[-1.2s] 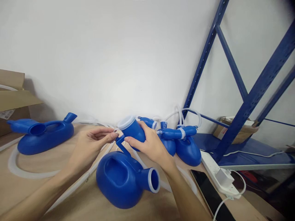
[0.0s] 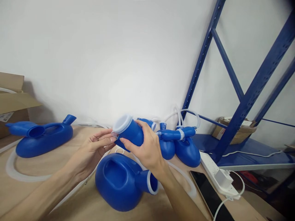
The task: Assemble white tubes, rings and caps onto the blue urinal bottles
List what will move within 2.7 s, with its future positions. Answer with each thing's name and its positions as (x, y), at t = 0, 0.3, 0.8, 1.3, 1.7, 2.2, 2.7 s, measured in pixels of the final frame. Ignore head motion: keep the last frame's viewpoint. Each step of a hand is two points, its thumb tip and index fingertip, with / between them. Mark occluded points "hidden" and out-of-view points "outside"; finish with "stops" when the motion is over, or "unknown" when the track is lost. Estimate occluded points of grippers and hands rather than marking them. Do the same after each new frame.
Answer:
blue urinal bottle with white ring: (121, 184) (121, 184) (121, 184) (121, 187) (119, 189) (118, 189) (117, 190)
blue funnel cup with white cap: (130, 131) (132, 130) (122, 149) (119, 155) (115, 161) stops
long white tube: (23, 178) (23, 178) (23, 178) (23, 178) (23, 178) (22, 173) (86, 128)
left hand: (118, 135)/(116, 131) (118, 140)/(114, 132) (107, 165)/(118, 139) (108, 176)/(115, 151) (91, 178)/(108, 144) (100, 157)/(98, 151) (97, 133)/(99, 129)
right hand: (122, 137)/(133, 122) (122, 139)/(132, 121) (119, 163)/(118, 130) (130, 187)/(143, 169) (136, 185)/(132, 167) (135, 184)/(129, 167) (131, 182)/(127, 169)

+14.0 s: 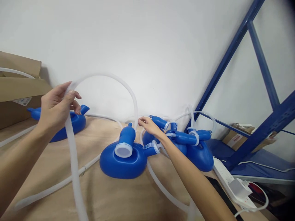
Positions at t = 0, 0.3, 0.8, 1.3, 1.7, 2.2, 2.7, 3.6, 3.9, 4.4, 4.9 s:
long white tube: (75, 172) (81, 173) (98, 178) (114, 182) (113, 183) (113, 182) hidden hidden (113, 181) stops
left hand: (79, 90)/(75, 81) (72, 90)/(70, 80) (122, 134)/(118, 116) (130, 157)/(131, 128) (129, 157)/(131, 129) (129, 156)/(129, 128) (132, 156)/(129, 129) (130, 157)/(129, 129) (129, 158)/(129, 128) (129, 157)/(128, 127) (129, 155)/(127, 127)
right hand: (138, 122)/(136, 119) (141, 113)/(136, 116) (137, 104)/(138, 109) (128, 110)/(128, 112) (125, 111)/(126, 113) (126, 119)/(129, 123) unknown

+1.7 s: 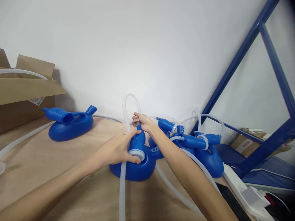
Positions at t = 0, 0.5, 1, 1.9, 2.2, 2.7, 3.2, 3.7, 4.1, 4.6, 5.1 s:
right hand: (133, 113)/(135, 114) (134, 120)/(137, 125) unknown

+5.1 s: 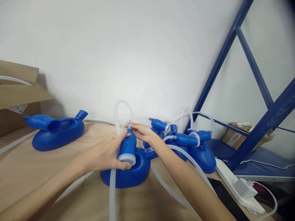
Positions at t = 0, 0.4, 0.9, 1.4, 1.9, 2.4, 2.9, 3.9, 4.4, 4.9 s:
right hand: (128, 123)/(128, 124) (127, 124)/(128, 123) (127, 123)/(126, 126) (125, 125)/(126, 130) (127, 122)/(126, 129) (129, 127)/(128, 126) (130, 127)/(128, 126) (130, 126)/(126, 129) unknown

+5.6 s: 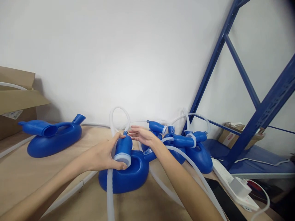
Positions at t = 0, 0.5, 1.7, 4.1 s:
blue urinal bottle with white ring: (125, 177) (128, 174) (108, 128) (97, 142)
blue funnel cup with white cap: (124, 150) (124, 148) (88, 106) (96, 124)
long white tube: (110, 192) (110, 192) (138, 134) (78, 116)
left hand: (128, 163)/(125, 137) (129, 160)/(126, 135) (95, 117)/(87, 101) (60, 129)/(40, 116)
right hand: (128, 131)/(127, 129) (147, 162)/(146, 152) (190, 146)/(185, 125) (134, 181)/(133, 166)

